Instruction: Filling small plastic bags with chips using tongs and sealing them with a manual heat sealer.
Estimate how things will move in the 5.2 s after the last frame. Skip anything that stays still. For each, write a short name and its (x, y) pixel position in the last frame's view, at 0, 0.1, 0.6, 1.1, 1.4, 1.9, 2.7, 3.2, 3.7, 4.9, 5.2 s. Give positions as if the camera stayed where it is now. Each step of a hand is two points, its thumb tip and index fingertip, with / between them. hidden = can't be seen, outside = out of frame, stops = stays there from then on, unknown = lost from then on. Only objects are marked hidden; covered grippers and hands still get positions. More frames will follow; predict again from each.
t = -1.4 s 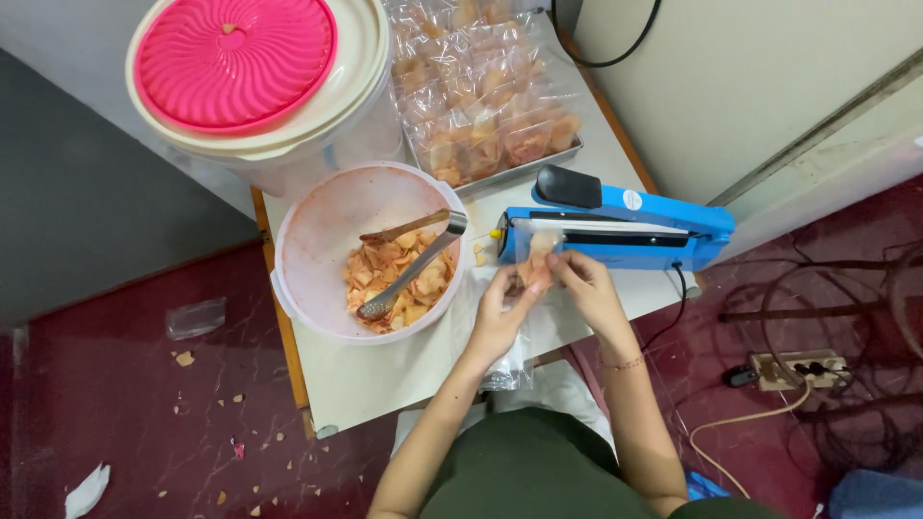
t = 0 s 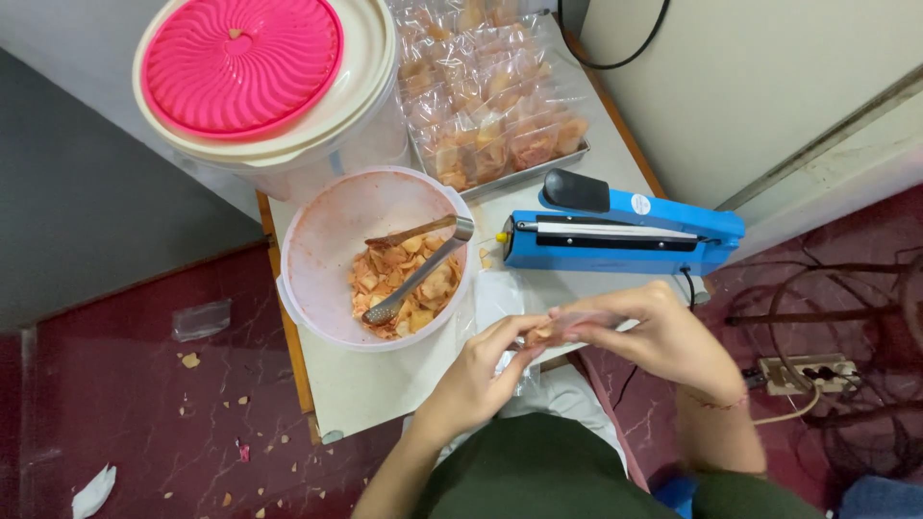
small clear bag filled with chips: (552, 330) (558, 316) (585, 96) (469, 64) (461, 79) stops
left hand: (539, 352)/(554, 319) (539, 359)/(544, 306) (504, 156)/(487, 142) (451, 148)/(446, 130) (355, 188)/(357, 161) (471, 402)/(476, 387) (484, 381)/(486, 375) (479, 382)/(486, 374) (484, 390)/(491, 375) stops
right hand: (569, 332)/(549, 319) (587, 330)/(567, 309) (597, 97)/(588, 96) (476, 35)/outside (488, 9)/outside (506, 394)/(492, 379) (497, 390)/(497, 379) (500, 399)/(500, 380) (503, 389)/(506, 379) (502, 401)/(505, 397) (510, 412)/(509, 405)

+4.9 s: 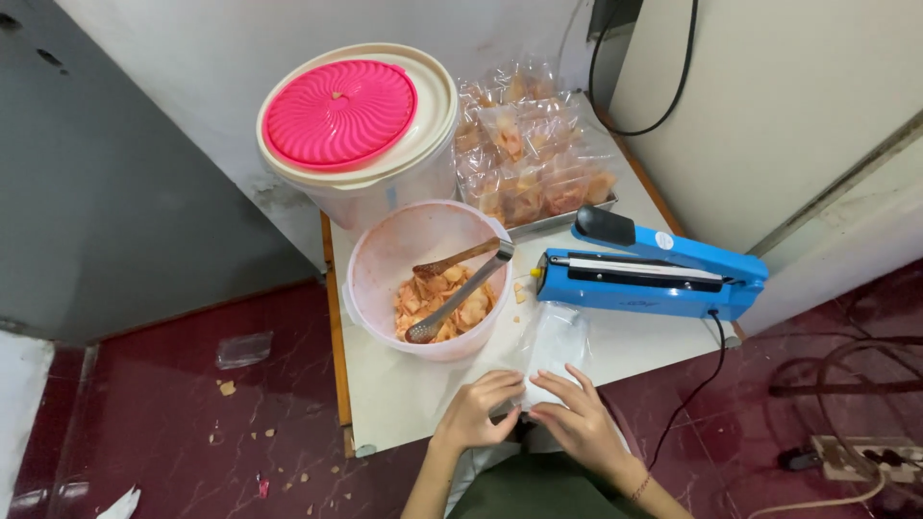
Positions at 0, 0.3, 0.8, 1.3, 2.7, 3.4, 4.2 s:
empty clear plastic bag: hidden hidden (630, 386) (580, 383) (369, 284) (322, 242) (325, 243)
metal tongs: (464, 283) (464, 283) (464, 283) (464, 283) (476, 268) (515, 262) (506, 268)
left hand: (517, 406)/(525, 391) (521, 404)/(526, 389) (543, 415)/(535, 364) (518, 362)/(532, 355) (388, 286)/(375, 283) (339, 237)/(334, 238) (342, 237)/(341, 237)
right hand: (534, 416)/(537, 412) (542, 424)/(540, 417) (680, 365)/(678, 358) (642, 362)/(658, 346) (489, 269)/(476, 259) (466, 271)/(465, 270) (452, 268)/(466, 298)

